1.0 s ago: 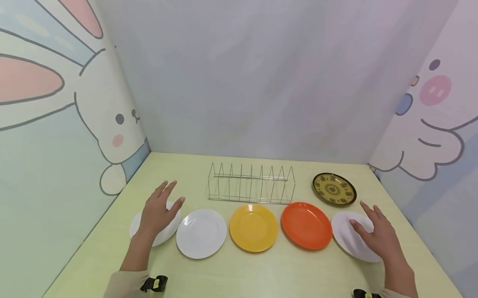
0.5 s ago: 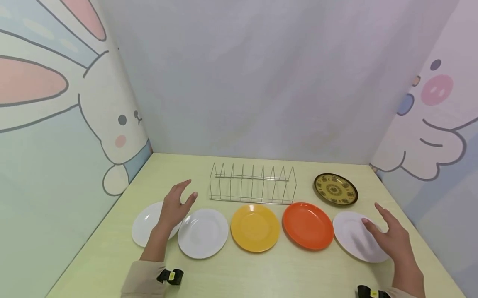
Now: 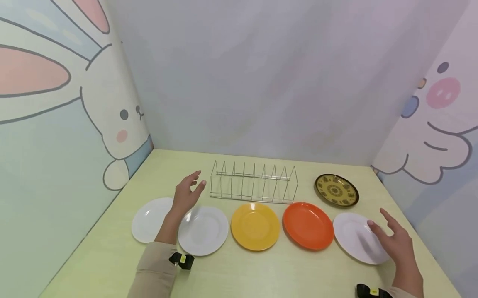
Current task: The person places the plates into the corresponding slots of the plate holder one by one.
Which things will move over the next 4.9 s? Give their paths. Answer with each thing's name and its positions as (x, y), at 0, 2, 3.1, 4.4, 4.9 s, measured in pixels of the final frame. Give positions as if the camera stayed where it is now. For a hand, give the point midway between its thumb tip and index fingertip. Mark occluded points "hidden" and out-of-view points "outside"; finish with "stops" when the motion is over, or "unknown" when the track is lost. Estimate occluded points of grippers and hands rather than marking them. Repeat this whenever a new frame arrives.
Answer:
white plate: (361, 238) (364, 239) (363, 224) (333, 182) (322, 173)
left hand: (201, 177) (213, 167) stops
right hand: (384, 218) (386, 235) (389, 226) (359, 188) (347, 180)

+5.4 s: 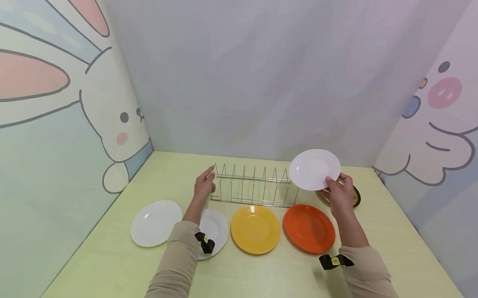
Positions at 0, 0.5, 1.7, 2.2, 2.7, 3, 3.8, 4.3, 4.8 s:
white plate: (314, 170) (306, 173) (291, 182) stops
right hand: (335, 176) (323, 175) (299, 181) (301, 181) (315, 196) (324, 202) (324, 223) (327, 225) (335, 216)

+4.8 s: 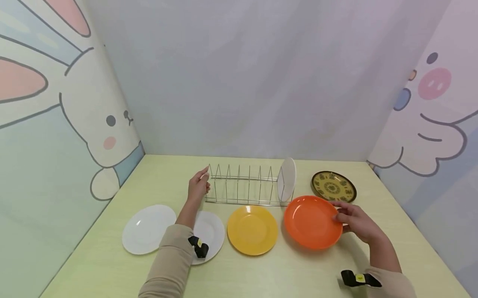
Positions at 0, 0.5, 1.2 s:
orange plate: (313, 222) (314, 220) (309, 206)
right hand: (333, 213) (334, 211) (337, 203)

